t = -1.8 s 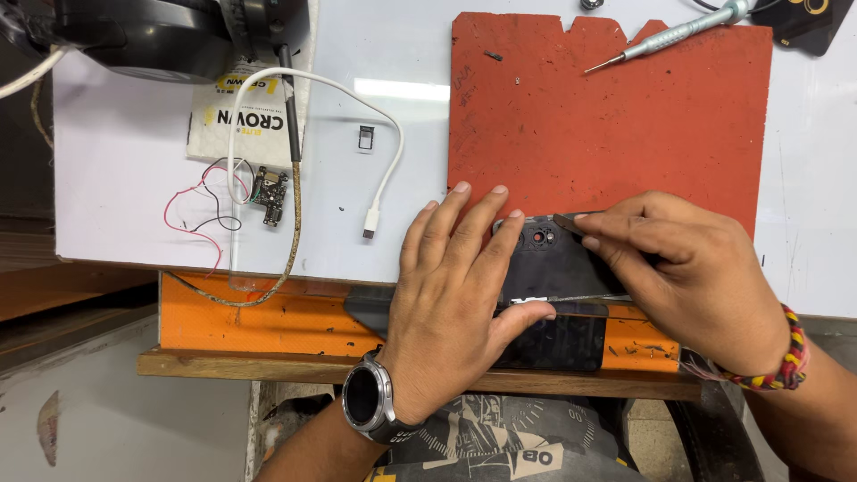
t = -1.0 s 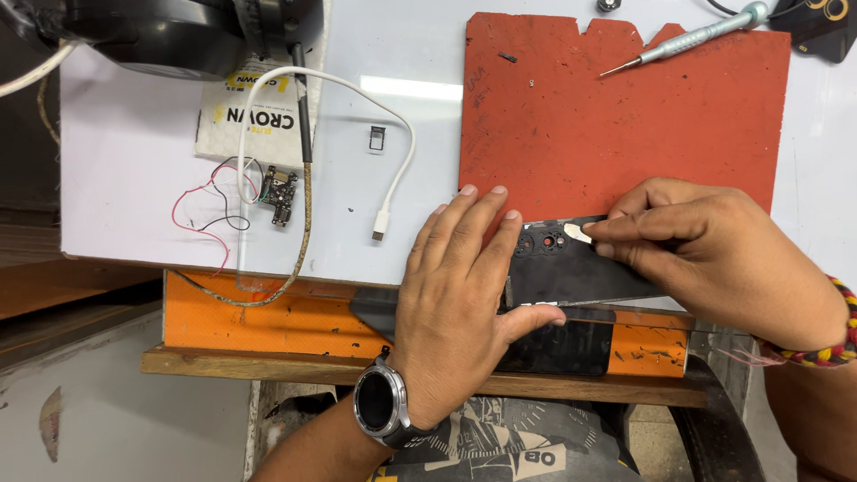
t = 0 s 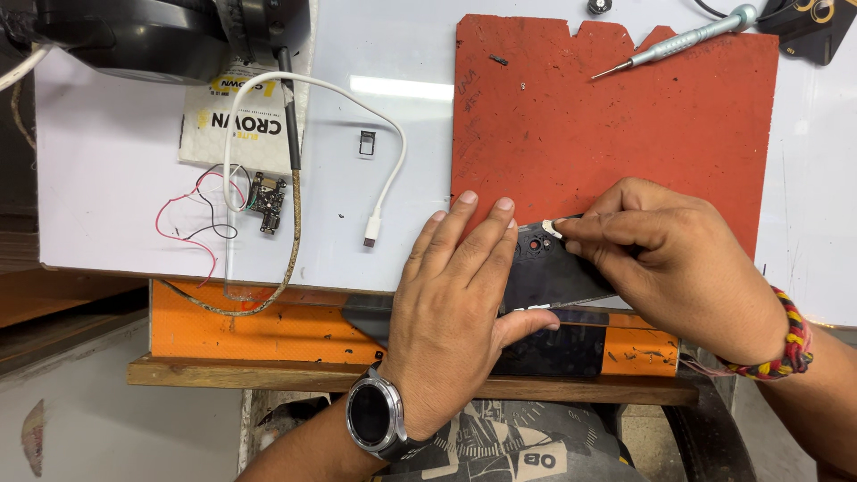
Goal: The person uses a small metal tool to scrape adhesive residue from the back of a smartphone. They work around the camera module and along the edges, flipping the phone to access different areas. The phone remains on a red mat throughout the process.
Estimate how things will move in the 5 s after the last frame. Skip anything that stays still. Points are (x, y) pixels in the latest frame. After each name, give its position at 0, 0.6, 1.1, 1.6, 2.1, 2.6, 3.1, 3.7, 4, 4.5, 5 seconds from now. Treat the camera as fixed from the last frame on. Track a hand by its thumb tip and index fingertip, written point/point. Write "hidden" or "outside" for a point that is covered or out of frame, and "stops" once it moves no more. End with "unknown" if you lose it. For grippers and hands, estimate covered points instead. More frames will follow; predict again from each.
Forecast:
phone back cover, black and peach: (568, 262) (563, 263) (575, 262) (587, 264) (590, 267) (591, 268) (600, 281) stops
small metal scalpel blade: (558, 233) (554, 230) (590, 228) (589, 222) (575, 215) (573, 214) (600, 227) (589, 226) (581, 220) stops
left hand: (556, 329)/(509, 229) (554, 327)/(508, 222) (547, 300)/(508, 212) (551, 297)/(524, 200) (552, 301)/(525, 204) (549, 299)/(521, 204) (548, 298)/(533, 209) (546, 299)/(535, 213) (547, 298)/(536, 213) (548, 301)/(534, 214) (544, 299)/(532, 207)
right hand: (590, 254)/(562, 232) (578, 248)/(563, 229) (617, 253)/(600, 226) (618, 243)/(596, 221) (611, 236)/(579, 211) (613, 243)/(581, 215) (636, 255)/(607, 227) (629, 247)/(595, 223) (622, 239)/(588, 219) (613, 233)/(580, 211) (617, 234)/(585, 214)

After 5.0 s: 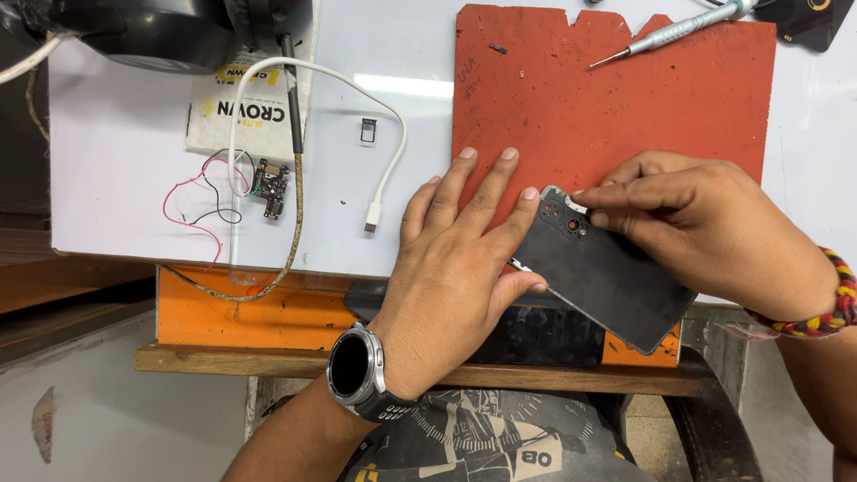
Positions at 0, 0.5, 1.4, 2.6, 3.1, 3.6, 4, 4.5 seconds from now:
small metal scalpel blade: (578, 206) (601, 215) (556, 199) (670, 216) (661, 231) (613, 230) (602, 227) (610, 226)
left hand: (545, 287)/(532, 196) (541, 286)/(555, 225) (544, 288)/(553, 247) (468, 226)/(460, 189) (478, 228)/(485, 193) (560, 320)/(553, 270) (564, 310)/(555, 269) (567, 302)/(571, 181)
right hand: (617, 224)/(585, 205) (624, 233)/(605, 211) (588, 211)/(560, 193) (687, 229)/(676, 207) (676, 251)/(679, 218) (635, 248)/(627, 223) (618, 245)/(602, 222) (632, 240)/(615, 215)

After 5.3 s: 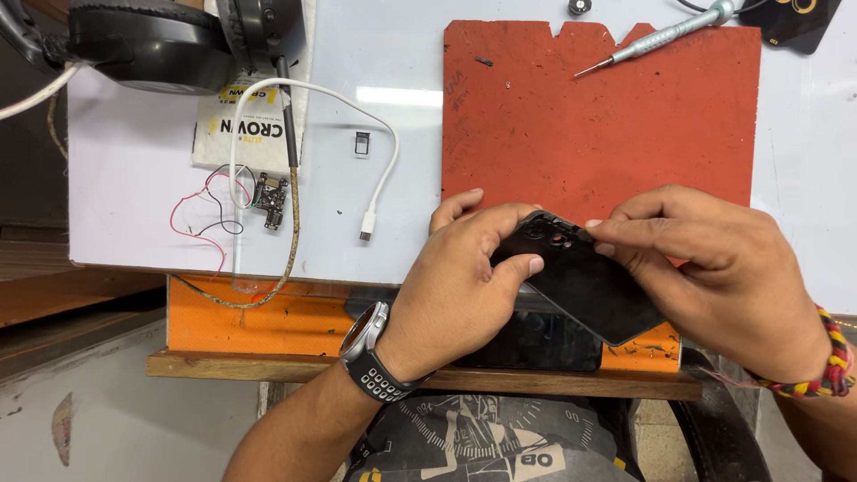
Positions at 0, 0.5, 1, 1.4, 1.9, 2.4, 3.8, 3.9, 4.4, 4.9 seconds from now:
phone back cover, black and peach: (580, 276) (572, 246) (574, 243) (578, 224) (584, 227) (573, 214) (581, 207) (582, 207) (579, 215) (567, 225)
small metal scalpel blade: (588, 237) hidden hidden hidden hidden (657, 198) (711, 185) stops
pale blue precision screwdriver: (660, 39) (660, 39) (660, 39) (660, 39) (660, 39) (660, 39) (648, 43) (645, 45) (620, 162) (614, 180)
left hand: (537, 258)/(545, 220) (538, 254)/(560, 243) (552, 259)/(556, 246) (536, 230)/(535, 175) (542, 238)/(545, 219) (532, 234)/(534, 197) (517, 210)/(517, 203) (519, 214)/(516, 203) (514, 215)/(515, 200) (515, 275)/(494, 225)
right hand: (627, 253)/(598, 232) (637, 269)/(586, 240) (622, 270)/(590, 235) (638, 234)/(605, 213) (639, 257)/(614, 230) (670, 221)/(666, 194) (654, 89)/(652, 40) (636, 79)/(638, 38) (641, 184)/(613, 152) (632, 207)/(579, 182)

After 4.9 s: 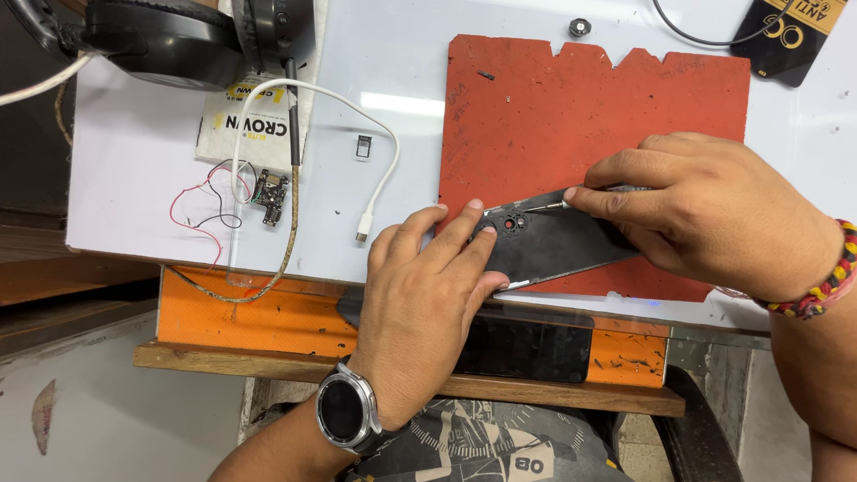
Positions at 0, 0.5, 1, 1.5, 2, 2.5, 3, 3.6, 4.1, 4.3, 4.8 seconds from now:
phone back cover, black and peach: (560, 238) (567, 236) (565, 238) (568, 234) (597, 255) (584, 256) (582, 262) (569, 254) (601, 225) (592, 222) (592, 224)
pale blue precision screwdriver: (605, 195) (587, 195) (586, 196) (647, 182) (645, 326) (610, 332) (606, 341) (590, 330) (717, 191) (709, 162) (707, 154)
left hand: (507, 283)/(489, 234) (509, 285)/(495, 232) (509, 288)/(494, 234) (505, 278)/(507, 208) (532, 293)/(558, 275) (534, 295)/(555, 276) (533, 283)/(545, 272) (517, 282)/(536, 269) (510, 240)/(510, 197) (497, 240)/(509, 215) (496, 260)/(503, 235)
right hand: (623, 223)/(573, 196) (626, 209)/(567, 193) (624, 207)/(566, 194) (638, 199)/(621, 171) (621, 309)/(617, 274) (591, 314)/(575, 277) (577, 298)/(584, 271) (572, 277)/(576, 265) (652, 214)/(676, 174) (667, 186)/(685, 143) (677, 169)/(697, 139)

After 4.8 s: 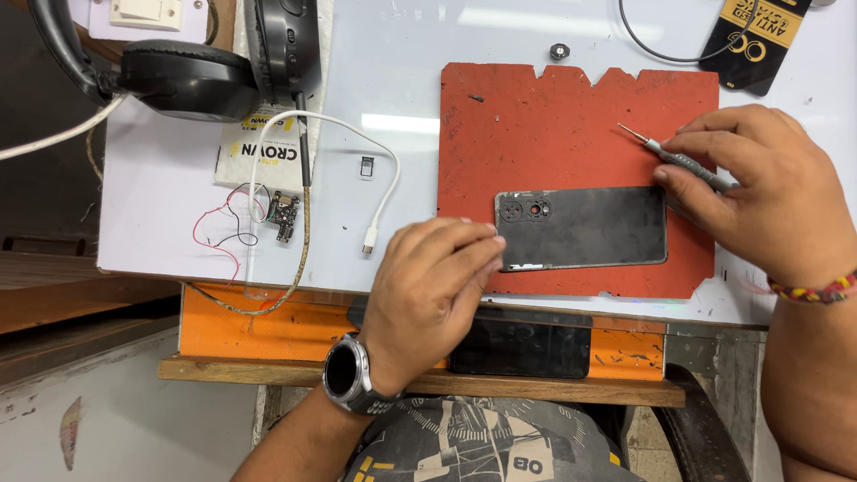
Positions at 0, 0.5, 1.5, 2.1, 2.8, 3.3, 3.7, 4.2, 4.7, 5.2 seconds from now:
phone back cover, black and peach: (581, 229) (583, 227) (600, 199) (569, 213) (522, 220) (520, 232) (518, 233) (516, 238) stops
small metal scalpel blade: (680, 208) (680, 208) hidden (678, 205) (672, 217) (619, 248) (623, 234) (604, 244) (606, 232) (603, 233)
left hand: (494, 266)/(499, 243) (527, 307)/(516, 225) (523, 268)/(521, 229) (515, 295)/(509, 264) (533, 272)/(516, 197) (536, 279)/(513, 218) (540, 281)/(521, 222) (546, 286)/(517, 225) stops
right hand: (661, 175)/(677, 146) (628, 367)/(623, 352) (540, 297)/(557, 246) (688, 223)/(702, 198) (685, 231)/(693, 223) (643, 265)/(623, 238) (644, 246)/(625, 221) (610, 276)/(606, 247) (613, 268)/(605, 233) (609, 263)/(606, 238)

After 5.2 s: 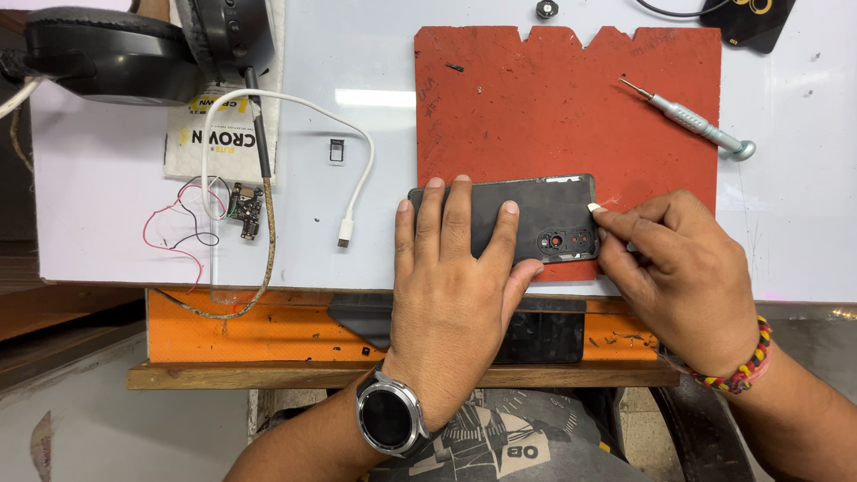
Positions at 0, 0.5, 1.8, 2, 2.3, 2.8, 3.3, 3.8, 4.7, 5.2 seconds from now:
small metal scalpel blade: (597, 210) (595, 208) (596, 202) (596, 210) (598, 208) (597, 196) (622, 181) (593, 178) (581, 175) (643, 193)
right hand: (604, 241)/(600, 215) (601, 237)/(598, 211) (603, 226)/(602, 203) (605, 232)/(601, 208) (607, 231)/(608, 208) (602, 223)/(601, 200) (623, 197)/(621, 177) (602, 194)/(606, 177) (588, 191)/(581, 164) (671, 122)/(673, 120)

